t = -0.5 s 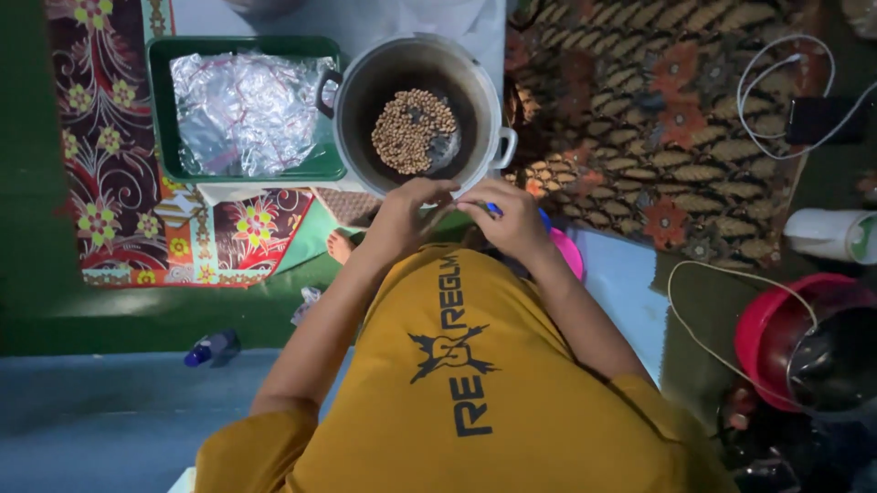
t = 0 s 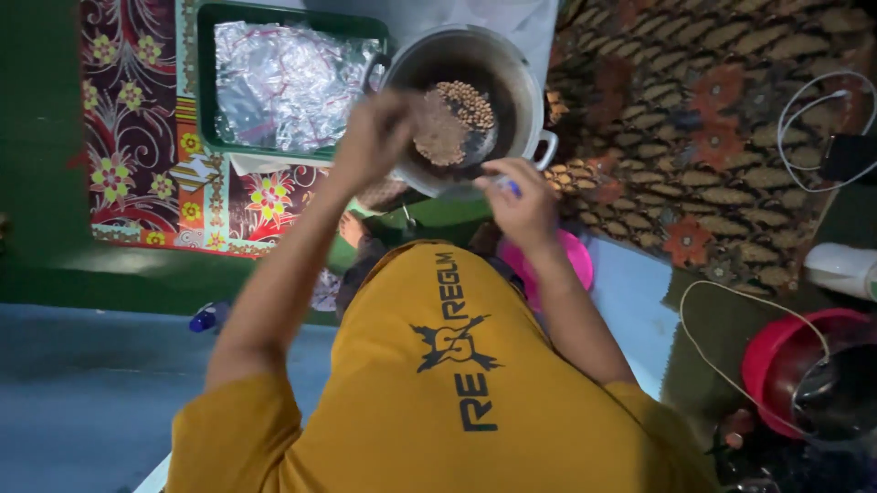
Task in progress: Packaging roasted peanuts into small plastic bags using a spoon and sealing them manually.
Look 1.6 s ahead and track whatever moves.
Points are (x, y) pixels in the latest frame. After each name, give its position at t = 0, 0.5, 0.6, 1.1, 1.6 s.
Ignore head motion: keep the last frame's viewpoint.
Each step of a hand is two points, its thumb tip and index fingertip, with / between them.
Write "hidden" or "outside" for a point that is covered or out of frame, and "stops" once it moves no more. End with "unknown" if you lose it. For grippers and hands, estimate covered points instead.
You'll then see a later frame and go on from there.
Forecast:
blue plastic spoon: (510, 186) (515, 211) (506, 214) (503, 220) (481, 218)
left hand: (415, 121)/(416, 115) (329, 105)/(319, 81) (322, 128)/(314, 109) (304, 134)/(307, 134) (295, 115)/(298, 116)
right hand: (480, 183)/(484, 171) (494, 205)/(494, 201) (486, 208)/(486, 203) (484, 219)/(484, 213) (464, 216)/(464, 210)

